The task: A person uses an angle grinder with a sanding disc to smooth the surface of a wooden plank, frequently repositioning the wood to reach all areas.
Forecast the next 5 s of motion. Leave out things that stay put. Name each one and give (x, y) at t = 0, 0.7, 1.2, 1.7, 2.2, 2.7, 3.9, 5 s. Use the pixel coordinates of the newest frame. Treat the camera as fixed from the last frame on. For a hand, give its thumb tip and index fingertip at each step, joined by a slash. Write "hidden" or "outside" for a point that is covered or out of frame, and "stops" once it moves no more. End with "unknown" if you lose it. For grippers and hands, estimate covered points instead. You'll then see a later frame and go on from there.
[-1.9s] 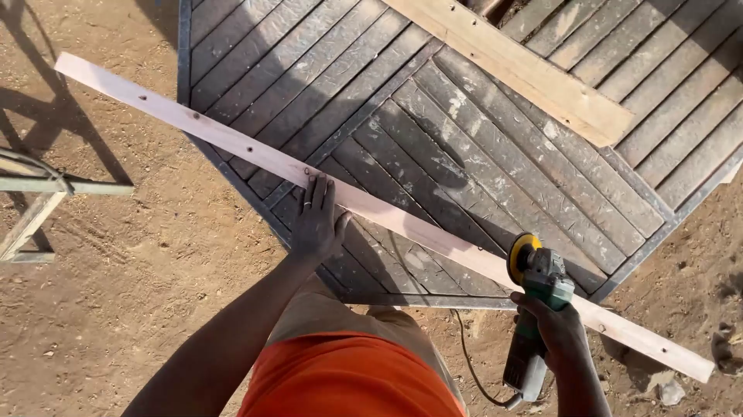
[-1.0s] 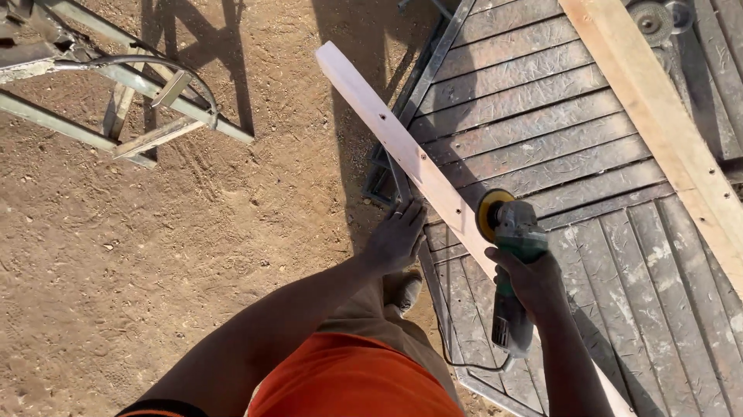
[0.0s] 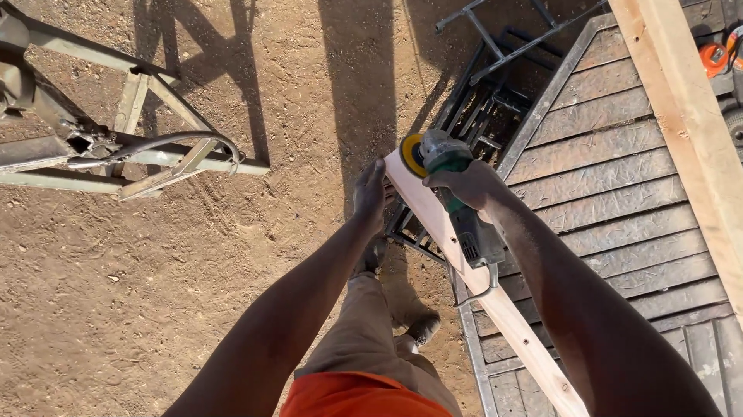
long pinkish wooden plank: (546, 371) (560, 391) (567, 405) (548, 379) (561, 396) outside outside (582, 383)
green angle grinder with yellow sanding disc: (456, 189) (482, 245) (542, 339) outside outside outside outside outside
left hand: (380, 157)/(382, 157) (380, 172)/(382, 175) (445, 279)/(443, 271) (500, 349)/(491, 333) (558, 403)/(535, 385) outside outside outside
right hand: (417, 182)/(440, 182) (454, 239)/(472, 241) (514, 334)/(524, 326) outside outside outside outside outside

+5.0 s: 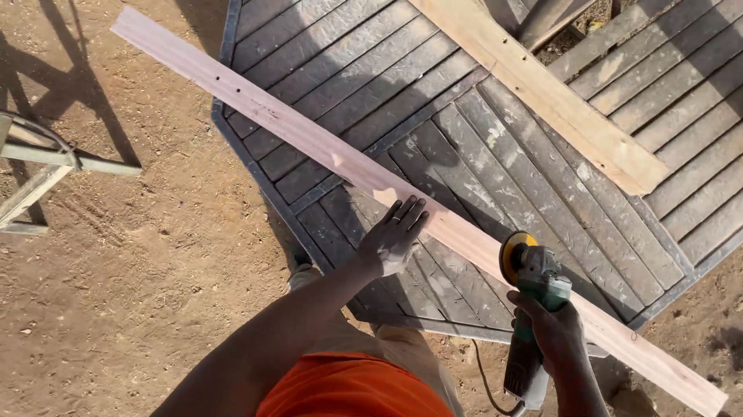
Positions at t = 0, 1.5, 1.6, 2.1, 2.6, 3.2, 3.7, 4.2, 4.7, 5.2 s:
long pinkish wooden plank: (406, 199) (344, 160) (343, 160) (361, 171) (348, 164) (359, 176) (351, 173) (350, 174) (359, 182) (350, 178)
green angle grinder with yellow sanding disc: (536, 310) (156, 1) (163, 6) (200, 36) (313, 115) (484, 244) (587, 316) (520, 269) (645, 357) outside
left hand: (416, 244)/(429, 213) (95, 16)/(113, 26) (90, 18)/(114, 26) (97, 32)/(127, 41) (116, 24)/(121, 33) (291, 123)/(277, 97) (393, 213)/(400, 171) (437, 256)/(439, 211) (476, 265)/(462, 215) (470, 265)/(457, 212)
right hand: (511, 294)/(520, 294) outside/(154, 4) outside/(166, 6) (162, 25)/(203, 40) (282, 109)/(311, 120) (453, 229)/(480, 238) (551, 292)/(584, 300) (482, 246)/(512, 254) (607, 331)/(629, 333) outside

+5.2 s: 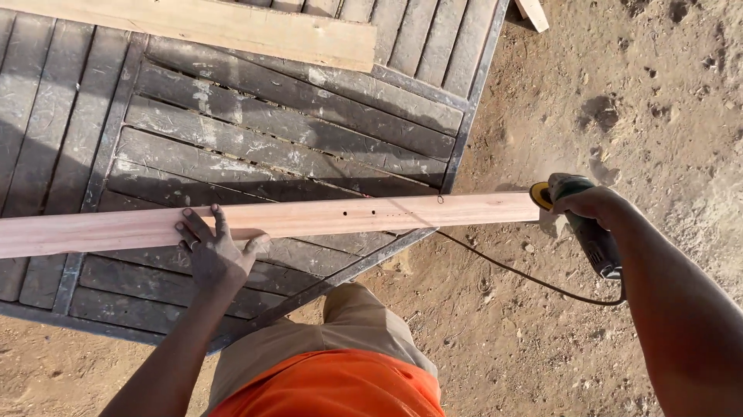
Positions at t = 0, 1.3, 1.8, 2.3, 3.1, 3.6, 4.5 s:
long pinkish wooden plank: (116, 229) (191, 248) (229, 226) (201, 215) (170, 212) stops
green angle grinder with yellow sanding disc: (584, 220) (433, 235) (306, 309) (222, 300) outside outside outside
left hand: (265, 240)/(212, 202) (234, 284)/(205, 222) (196, 265)/(203, 245) (108, 244)/(95, 231) outside outside outside
right hand: (553, 214)/(573, 211) (398, 231)/(419, 223) (274, 300)/(299, 296) (192, 294)/(212, 289) outside outside outside

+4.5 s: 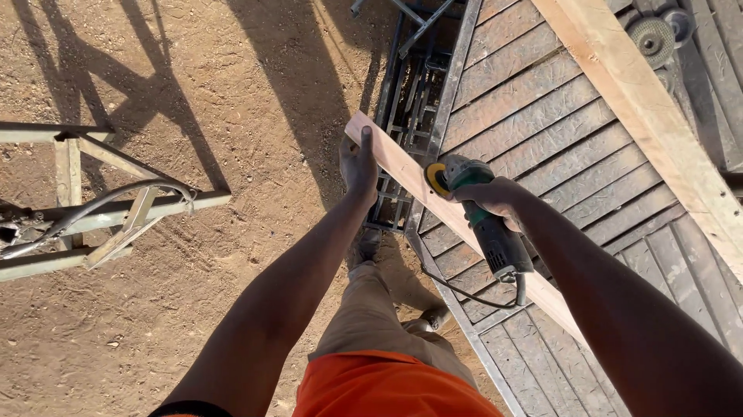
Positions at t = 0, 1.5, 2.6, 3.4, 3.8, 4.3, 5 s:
long pinkish wooden plank: (546, 295) (556, 308) (570, 319) (671, 390) (605, 344) (608, 340) (578, 378)
green angle grinder with yellow sanding disc: (482, 208) outside outside outside outside outside outside
left hand: (369, 125)/(354, 134) (566, 307)/(520, 294) (646, 401)/(650, 364) (655, 410)/(675, 371) (597, 373)/(612, 340) (596, 354)/(632, 341) (588, 408)/(621, 392)
right hand: (447, 201)/(467, 204) outside/(682, 414) outside outside outside outside outside

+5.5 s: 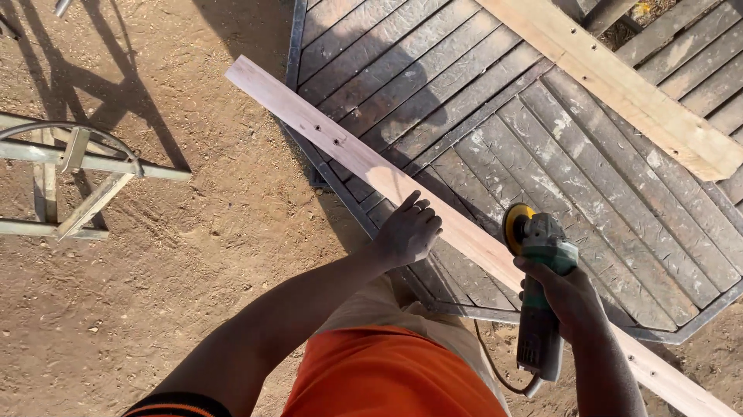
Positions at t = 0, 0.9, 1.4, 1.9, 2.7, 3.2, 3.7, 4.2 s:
long pinkish wooden plank: (470, 240) (423, 203) (348, 137) (337, 130) (378, 159) (430, 198) (490, 237) (480, 240)
green angle grinder with yellow sanding disc: (542, 284) (369, 159) (288, 67) (280, 64) (384, 152) (488, 236) (625, 343) (578, 317)
left hand: (439, 228)/(433, 228) (298, 145)/(295, 134) (236, 74)/(233, 77) (237, 74)/(236, 76) (240, 80)/(235, 84) (245, 87)/(223, 92) (450, 220)/(454, 183) (483, 280)/(499, 246)
right hand: (519, 263)/(523, 263) (338, 149)/(355, 159) (256, 59)/(281, 69) (248, 52)/(278, 58) (352, 138)/(378, 148) (455, 216)/(480, 225) (586, 316)/(624, 325) (548, 289)/(587, 309)

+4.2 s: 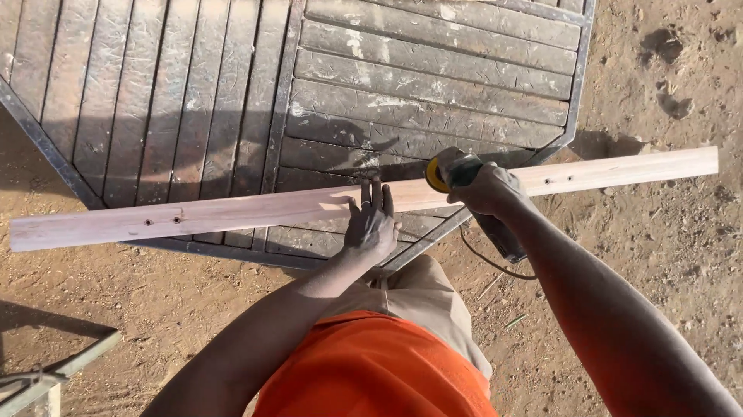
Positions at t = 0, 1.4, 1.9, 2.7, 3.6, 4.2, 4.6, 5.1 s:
long pinkish wooden plank: (366, 199) (483, 164) (486, 161) (359, 174) (331, 189) (309, 192) (369, 183) (456, 167)
green angle grinder with yellow sanding disc: (479, 199) outside outside outside (710, 213) (708, 216) (721, 184) (710, 162)
left hand: (397, 226)/(386, 190) (436, 197)/(376, 172) (485, 211)/(483, 168) (360, 212)/(361, 171) (529, 157)/(534, 116) (512, 138)/(523, 100) (520, 132)/(497, 132) (537, 170)/(537, 126)
right hand: (440, 198)/(483, 184) outside (741, 177)/outside (739, 188)/(742, 207) (686, 198)/(690, 201) (688, 202)/(694, 201) (706, 171)/(707, 174) (694, 148)/(688, 147)

